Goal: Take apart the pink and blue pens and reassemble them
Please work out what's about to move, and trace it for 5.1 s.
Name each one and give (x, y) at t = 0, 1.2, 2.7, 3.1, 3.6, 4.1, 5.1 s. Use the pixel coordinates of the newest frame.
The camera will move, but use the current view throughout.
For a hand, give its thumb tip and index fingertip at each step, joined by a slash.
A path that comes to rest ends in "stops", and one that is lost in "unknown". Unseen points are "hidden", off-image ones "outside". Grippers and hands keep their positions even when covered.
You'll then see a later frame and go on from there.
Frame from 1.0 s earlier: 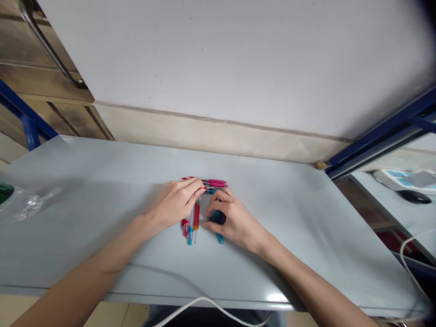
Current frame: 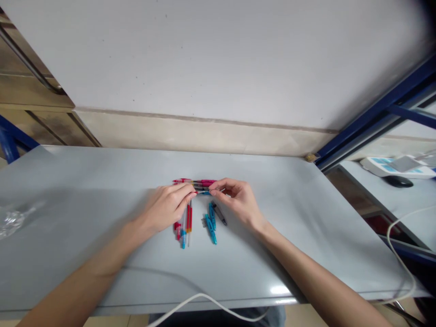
left hand: (193, 194)/(193, 198) (201, 199)/(193, 204) (195, 194)/(199, 194) (192, 193)/(191, 199) stops
right hand: (211, 191)/(210, 191) (206, 191)/(202, 198) (211, 189)/(208, 193) (210, 188)/(214, 196) stops

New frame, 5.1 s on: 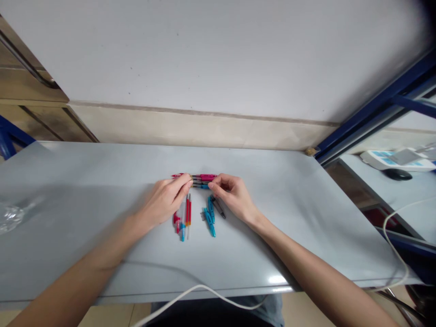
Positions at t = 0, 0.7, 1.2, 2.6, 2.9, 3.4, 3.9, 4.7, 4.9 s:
black pen barrel: (172, 191) (170, 191) (172, 191) (175, 192) (181, 192) (185, 191) (191, 184) stops
gray pen grip section: (219, 208) (219, 207) (220, 191) (216, 184) (210, 192) (213, 188) (216, 184) stops
left hand: (190, 184)/(189, 191) (189, 186)/(193, 190) (191, 186)/(194, 187) (196, 192)/(197, 194) (197, 196)/(207, 185) (201, 202)/(222, 178) (191, 183)/(190, 187) stops
right hand: (209, 182)/(214, 192) (223, 223)/(211, 199) (219, 200)/(215, 186) (210, 186)/(209, 185) (204, 195)/(200, 191) (209, 183)/(214, 203) (217, 175)/(218, 194) (217, 175)/(217, 187) (216, 177)/(224, 193)

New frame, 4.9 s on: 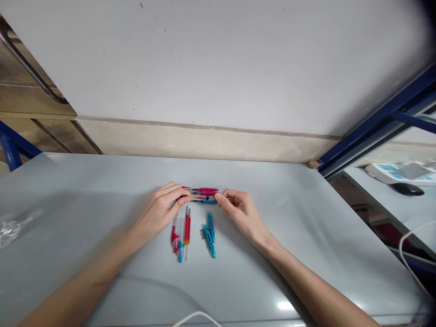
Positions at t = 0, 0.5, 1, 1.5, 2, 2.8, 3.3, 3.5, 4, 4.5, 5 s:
black pen barrel: (188, 197) (187, 202) (186, 205) (195, 210) stops
gray pen grip section: (214, 198) (214, 204) (210, 207) (212, 212) stops
clear pen barrel with pink clip: (175, 233) (175, 233) (175, 233) (175, 233) (167, 238) (148, 243) (157, 233) (174, 211) (178, 209) (184, 208) (182, 207)
red ink refill: (189, 232) (189, 232) (189, 232) (189, 232) (189, 243) (194, 238) (218, 222) (230, 212) (228, 196) (218, 199) (211, 198)
left hand: (190, 197)/(191, 200) (186, 202)/(189, 203) (185, 205)/(187, 205) (173, 207)/(164, 219) (174, 211)/(164, 223) (171, 216)/(162, 219) (174, 211)/(166, 214) (179, 206)/(172, 212) (190, 200)/(193, 201) stops
right hand: (216, 193)/(224, 210) (214, 205)/(212, 204) (216, 208)/(210, 207) (208, 212)/(204, 216) (197, 216)/(203, 220) (202, 211)/(203, 219) (208, 207)/(219, 220) (214, 200)/(221, 215) (227, 182)/(226, 194) (225, 186)/(221, 192) (226, 186)/(223, 192)

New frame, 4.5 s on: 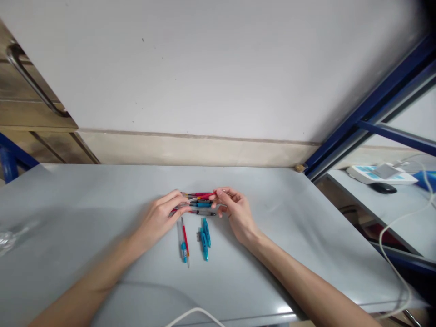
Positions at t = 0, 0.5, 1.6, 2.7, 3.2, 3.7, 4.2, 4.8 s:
red ink refill: (207, 196) (201, 197) (191, 211) hidden hidden hidden hidden hidden
small metal spring: (198, 236) (198, 236) (198, 236) (195, 233) (207, 200) (200, 207) hidden hidden
left hand: (188, 206)/(189, 206) (187, 203)/(189, 205) (193, 214)/(196, 213) (185, 203)/(187, 208) (189, 207)/(191, 210) (191, 210)/(192, 214) (191, 209)/(194, 210) (189, 207)/(190, 210)
right hand: (217, 189)/(214, 194) (217, 188)/(216, 195) (200, 205)/(205, 220) (197, 233)/(195, 231) (208, 200)/(209, 200) (202, 206)/(203, 206) (207, 205)/(208, 200) (209, 231)/(216, 233)

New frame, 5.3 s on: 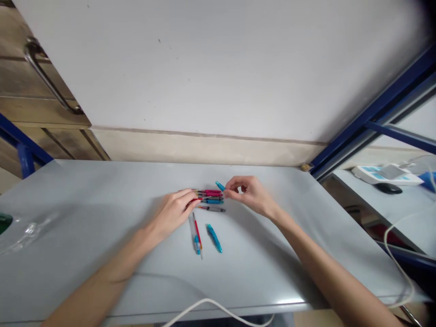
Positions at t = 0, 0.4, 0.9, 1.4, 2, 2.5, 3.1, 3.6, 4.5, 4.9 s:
clear pen barrel with pink clip: (190, 203) (191, 203) (192, 203) (193, 204) (194, 211) (200, 207) stops
blue pen grip section: (222, 188) (224, 190) (222, 192) (218, 197) (212, 207) (220, 202) (220, 200) (221, 201) (220, 199) (219, 204)
left hand: (198, 200)/(199, 203) (199, 200)/(200, 202) (199, 200)/(201, 202) (200, 201)/(202, 203) (207, 211)/(211, 200) (204, 207)/(217, 193) (203, 205)/(203, 203) stops
right hand: (226, 192)/(227, 195) (228, 189)/(223, 189) (225, 191)/(221, 190) (223, 193)/(219, 193) (214, 207)/(210, 207) (222, 193)/(227, 211) (224, 193)/(227, 208) (224, 192)/(230, 209) (220, 199)/(221, 201) (221, 197)/(227, 215)

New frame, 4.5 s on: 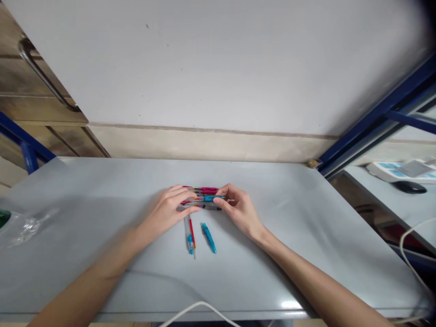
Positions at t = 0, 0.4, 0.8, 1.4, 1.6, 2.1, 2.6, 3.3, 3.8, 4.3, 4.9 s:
blue pen grip section: (213, 198) (213, 204) (213, 200) (205, 204) (205, 205) (203, 208) (203, 207) (208, 210) (210, 211) (210, 211) (204, 204)
left hand: (197, 205)/(196, 202) (196, 202)/(198, 204) (198, 203)/(199, 204) (194, 205)/(190, 204) (193, 205)/(189, 204) (193, 205)/(189, 207) (191, 206)/(190, 204) (191, 206)/(186, 207) (194, 207)/(185, 210) (182, 188)/(188, 176) (190, 205)/(197, 192)
right hand: (215, 197)/(217, 199) (215, 195)/(223, 215) (217, 194)/(219, 202) (211, 204)/(208, 208) (210, 205)/(208, 209) (208, 212)/(214, 221) (209, 211)/(216, 219) (211, 212)/(220, 215) (214, 214)/(220, 214) (210, 216)/(205, 203) (211, 207)/(198, 195)

